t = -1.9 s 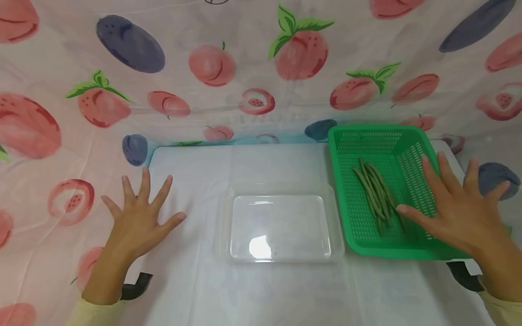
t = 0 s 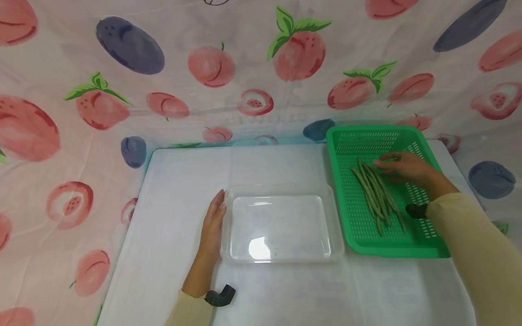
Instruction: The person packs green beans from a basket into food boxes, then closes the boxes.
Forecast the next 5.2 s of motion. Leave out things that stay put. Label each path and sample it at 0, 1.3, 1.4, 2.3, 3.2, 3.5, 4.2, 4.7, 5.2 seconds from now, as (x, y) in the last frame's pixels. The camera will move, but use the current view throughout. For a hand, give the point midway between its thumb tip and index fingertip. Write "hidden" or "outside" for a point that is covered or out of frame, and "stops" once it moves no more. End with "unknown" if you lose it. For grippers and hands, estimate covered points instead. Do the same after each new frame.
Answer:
green bean: hidden hidden hidden (384, 186) (384, 186) (382, 185) (360, 183) (334, 191) (309, 198)
right hand: (377, 160) (372, 170) (372, 169) (380, 160) (377, 162) (376, 162) (356, 163) (331, 169) (306, 177)

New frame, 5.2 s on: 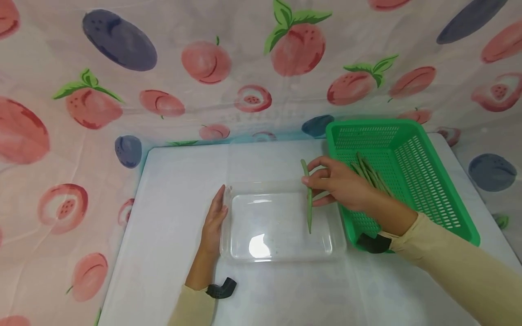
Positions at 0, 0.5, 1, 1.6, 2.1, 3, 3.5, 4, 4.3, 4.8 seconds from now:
green bean: (309, 197) (291, 204) (275, 213) (261, 218) (256, 221) stops
right hand: (306, 175) (288, 184) (269, 193) (255, 200) (250, 204) (255, 201) (285, 177) (336, 153) (363, 145) (379, 154)

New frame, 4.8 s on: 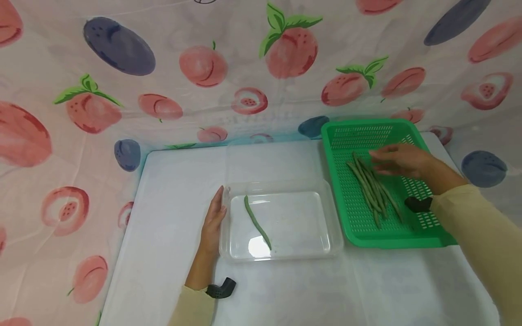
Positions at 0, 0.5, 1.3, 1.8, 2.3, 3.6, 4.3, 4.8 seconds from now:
green bean: (389, 197) (389, 197) (389, 197) (386, 205) (387, 208) (368, 187) (343, 185) (326, 188)
right hand: (373, 153) (374, 160) (368, 173) (370, 181) (371, 184) (359, 156) (338, 158) (323, 162)

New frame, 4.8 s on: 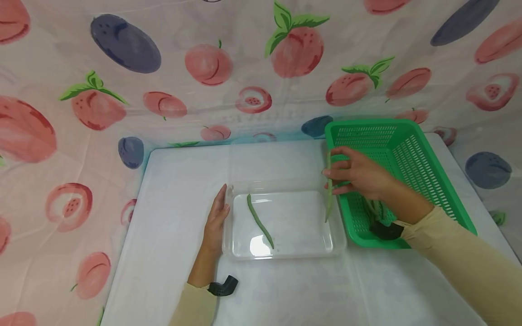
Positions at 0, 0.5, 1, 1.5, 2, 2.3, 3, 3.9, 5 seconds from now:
green bean: (329, 187) (313, 196) (299, 203) (294, 205) (293, 205) (292, 205) (272, 225) stops
right hand: (327, 162) (309, 170) (294, 181) (288, 182) (287, 183) (287, 183) (283, 185) (318, 164) (371, 144)

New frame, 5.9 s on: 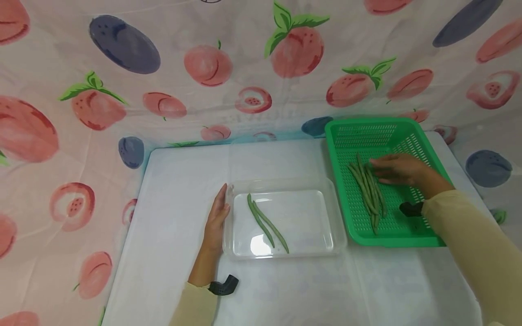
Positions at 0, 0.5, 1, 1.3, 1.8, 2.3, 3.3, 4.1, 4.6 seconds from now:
green bean: hidden hidden hidden (375, 198) (375, 195) (381, 189) (368, 185) (346, 191) (330, 193)
right hand: (373, 162) (367, 169) (363, 178) (367, 175) (369, 173) (373, 165) (359, 160) (337, 166) (320, 171)

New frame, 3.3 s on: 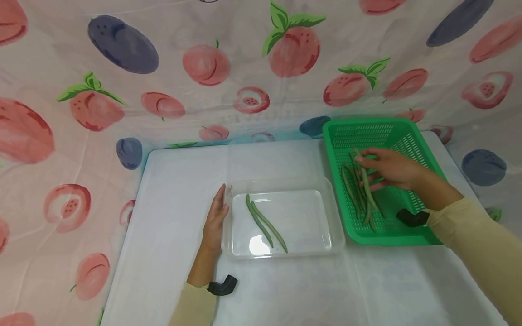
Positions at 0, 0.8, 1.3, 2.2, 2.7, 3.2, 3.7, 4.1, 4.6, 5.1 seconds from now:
green bean: (365, 183) (344, 188) (328, 190) (308, 201) (305, 204) (304, 204) (275, 220) stops
right hand: (357, 159) (335, 164) (318, 169) (299, 179) (297, 180) (295, 181) (292, 180) (295, 179) (318, 163) (357, 144)

